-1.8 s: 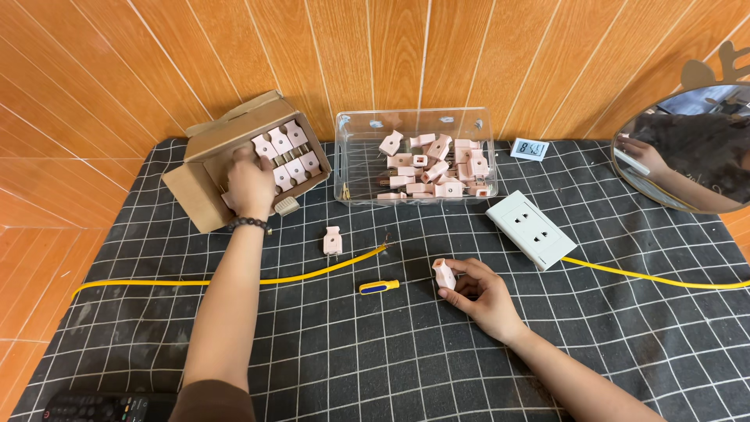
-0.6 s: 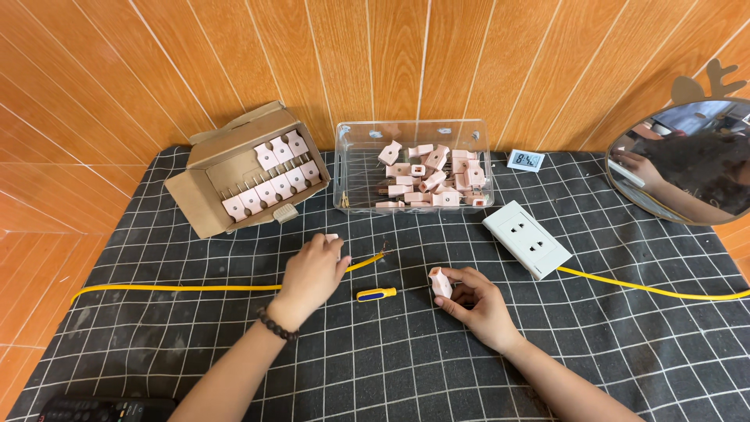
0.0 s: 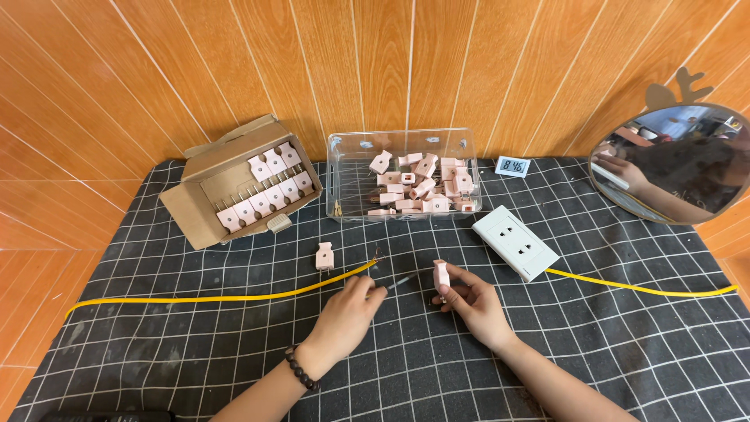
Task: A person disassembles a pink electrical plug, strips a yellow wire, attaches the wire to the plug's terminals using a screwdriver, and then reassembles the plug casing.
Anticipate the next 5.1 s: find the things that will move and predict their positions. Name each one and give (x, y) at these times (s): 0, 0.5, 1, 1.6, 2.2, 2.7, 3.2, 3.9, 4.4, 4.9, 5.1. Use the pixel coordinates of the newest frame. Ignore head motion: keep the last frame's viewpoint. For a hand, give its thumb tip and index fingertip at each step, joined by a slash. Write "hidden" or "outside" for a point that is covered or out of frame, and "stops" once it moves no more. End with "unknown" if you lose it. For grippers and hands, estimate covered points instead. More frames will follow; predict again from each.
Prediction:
yellow and blue screwdriver: (382, 291) (377, 288) (392, 280) (320, 261) (354, 198) (373, 202) (399, 289) (402, 295) (395, 287) stops
pink two-pin plug: (325, 257) (325, 257) (325, 257) (316, 245) (357, 190) (354, 200) (351, 210) stops
pink plug body: (442, 277) (447, 270) (451, 268) (450, 268) (450, 267) (449, 266) (458, 261) (464, 260) (470, 256) (476, 260) (477, 259)
left hand: (366, 305)/(379, 291) (371, 301)/(377, 288) (395, 285)/(397, 274) (328, 263)/(302, 257) (362, 210)/(342, 209) (393, 218)/(378, 208) (402, 299)/(405, 285) (404, 301)/(408, 288) (399, 293)/(401, 279) (395, 289)/(397, 276) (395, 289)/(396, 276)
right hand: (441, 290)/(438, 265) (453, 278)/(443, 260) (456, 276)/(451, 254) (450, 278)/(447, 258) (448, 278)/(447, 257) (446, 281)/(445, 260) (451, 277)/(458, 255) (463, 269)/(458, 252) (472, 263)/(469, 250) (470, 271)/(476, 258) (456, 293)/(459, 283)

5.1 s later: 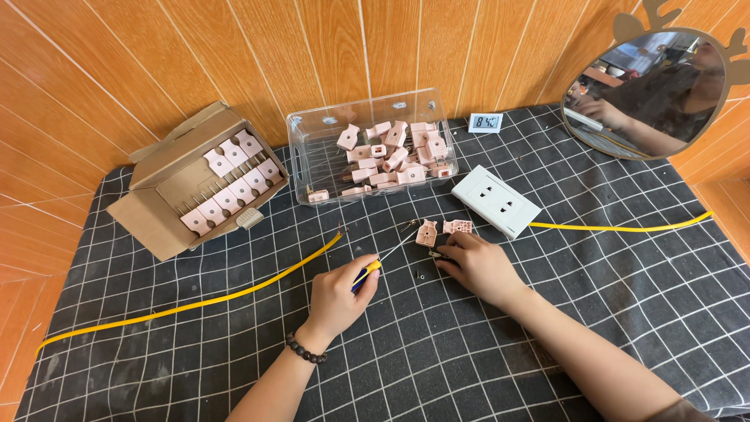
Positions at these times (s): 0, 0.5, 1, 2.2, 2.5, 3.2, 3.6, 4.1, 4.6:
left hand: (377, 272)/(376, 257) (377, 272)/(376, 258) (379, 274)/(380, 257) (375, 279)/(377, 261) (378, 280)/(379, 264) (377, 278)/(383, 265) (378, 278)/(384, 266) (372, 278)/(383, 268) (373, 278)/(382, 272)
right hand: (441, 263)/(443, 253) (446, 241)/(440, 233) (451, 234)/(443, 228) (452, 241)/(446, 237) (453, 241)/(446, 237) (449, 242)/(443, 238) (446, 247)/(439, 242) (445, 251)/(441, 248) (446, 253)/(441, 248)

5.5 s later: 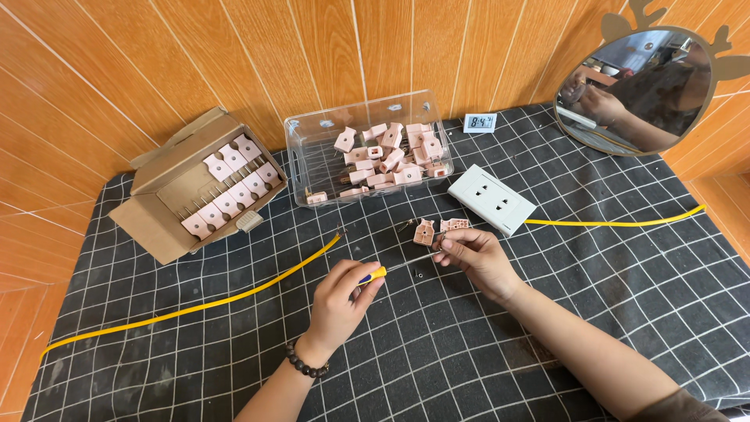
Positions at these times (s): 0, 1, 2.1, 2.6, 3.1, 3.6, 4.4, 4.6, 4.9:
yellow and blue screwdriver: (377, 273) (379, 273) (375, 272) (377, 275) (353, 265) (343, 259) (343, 263) (343, 263) (355, 264)
metal plug prong: (407, 223) (407, 223) (407, 223) (407, 223) (407, 223) (407, 223) (395, 225) (410, 234) (435, 242)
left hand: (381, 283)/(378, 267) (373, 283)/(383, 269) (375, 278)/(380, 265) (370, 274)/(382, 270) (340, 259)/(354, 257) (329, 252)/(346, 253) (329, 256)/(348, 258) (330, 256)/(348, 258) (352, 263)/(361, 257)
right hand: (446, 247)/(441, 240) (442, 248)/(438, 242) (442, 249)/(438, 244) (441, 247)/(437, 241) (438, 256)/(438, 251) (428, 254)/(426, 247) (397, 236)/(399, 227) (418, 241)/(409, 224) (444, 238)/(435, 231)

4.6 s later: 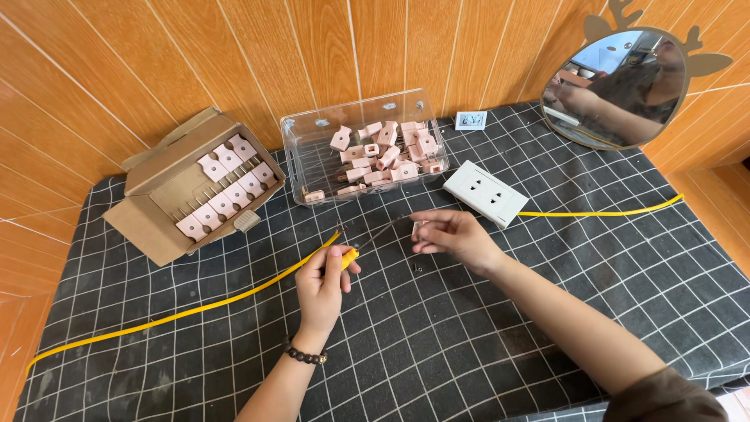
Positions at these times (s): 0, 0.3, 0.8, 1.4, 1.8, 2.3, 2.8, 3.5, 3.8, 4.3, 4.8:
yellow and blue screwdriver: (349, 257) (362, 257) (380, 264) (381, 261) (383, 268) (377, 260) (379, 260) (378, 261) (380, 268) (369, 266) (366, 263)
metal plug prong: (414, 226) (437, 235) (439, 245) (433, 247) (433, 244) stops
left hand: (336, 250)/(354, 252) (359, 255)/(366, 250) (379, 268)/(383, 260) (380, 267)/(387, 261) (375, 267)/(383, 262) (384, 267)/(384, 254) (382, 265)/(382, 249) (378, 264)/(381, 254) (377, 265)/(383, 268) (373, 270)/(372, 263) (328, 248)/(322, 240)
right hand: (420, 234)/(410, 218) (444, 232)/(434, 225) (443, 241)/(434, 239) (438, 246)/(433, 243) (438, 243)/(435, 241) (436, 246)/(433, 243) (441, 242)/(438, 241) (438, 243)/(436, 241) (439, 241)/(436, 240) (443, 232)/(441, 231) (440, 237)/(439, 234)

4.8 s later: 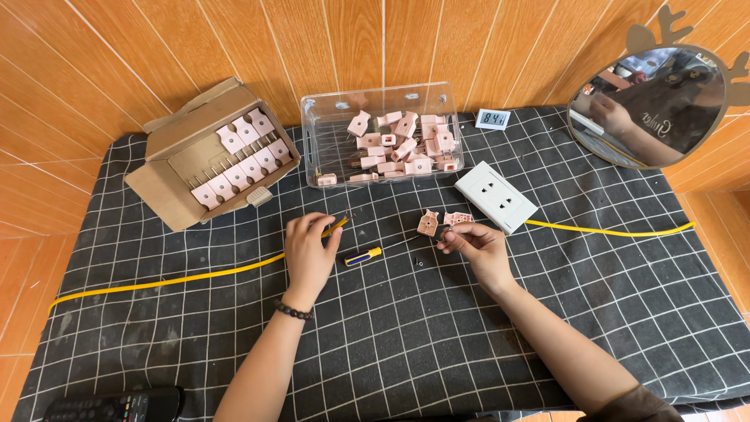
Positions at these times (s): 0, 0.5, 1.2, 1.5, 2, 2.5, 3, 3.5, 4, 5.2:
yellow and blue screwdriver: (371, 253) (371, 253) (371, 253) (371, 253) (371, 253) (371, 253) (373, 252) (369, 251) (374, 260) (384, 263)
metal plug prong: (443, 237) (433, 250) (430, 259) (428, 260) (427, 261) (424, 261) (427, 257) (436, 240) stops
yellow cable with stripped end: (205, 275) (226, 281) (237, 286) (239, 285) (238, 288) (236, 293) (238, 296) (238, 286) stops
left hand: (338, 230)/(332, 221) (377, 255)/(385, 245) (399, 278)/(412, 267) (401, 278)/(413, 268) (401, 278)/(412, 269) (402, 282)/(412, 274) (369, 267)/(374, 244) (373, 256)/(375, 244) (376, 265)/(381, 252) (387, 273)/(390, 256)
right hand: (447, 233)/(446, 230) (437, 245)/(432, 242) (433, 255)/(428, 253) (431, 258)/(426, 254) (431, 258)/(427, 255) (428, 256)/(423, 254) (431, 249)/(426, 248) (441, 236)/(437, 234) (440, 239)/(436, 237) (439, 243)/(438, 240)

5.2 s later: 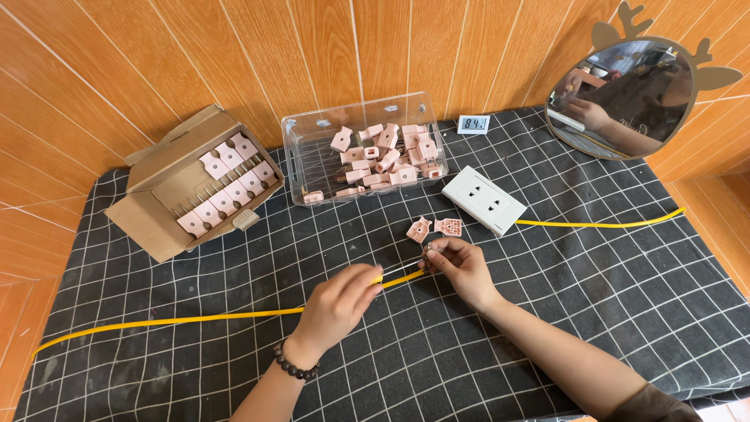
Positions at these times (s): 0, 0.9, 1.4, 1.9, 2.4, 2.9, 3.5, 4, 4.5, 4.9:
yellow and blue screwdriver: (375, 279) (375, 280) (376, 280) (364, 270) (382, 296) stops
metal plug prong: (425, 254) (426, 255) (427, 256) (426, 254) (432, 253) (424, 238) stops
left hand: (379, 289)/(381, 272) (380, 288)/(380, 276) (378, 293)/(379, 273) (364, 280)/(369, 266) (381, 294)/(386, 287) (379, 293)/(394, 282) stops
right hand: (431, 254)/(430, 251) (430, 257)/(429, 254) (431, 255)/(431, 254) (429, 253)/(427, 251) (437, 245)/(430, 244) (438, 240)/(437, 234) (435, 253)/(434, 246) (438, 246)/(436, 244) (433, 251)/(433, 247) (434, 253)/(434, 244)

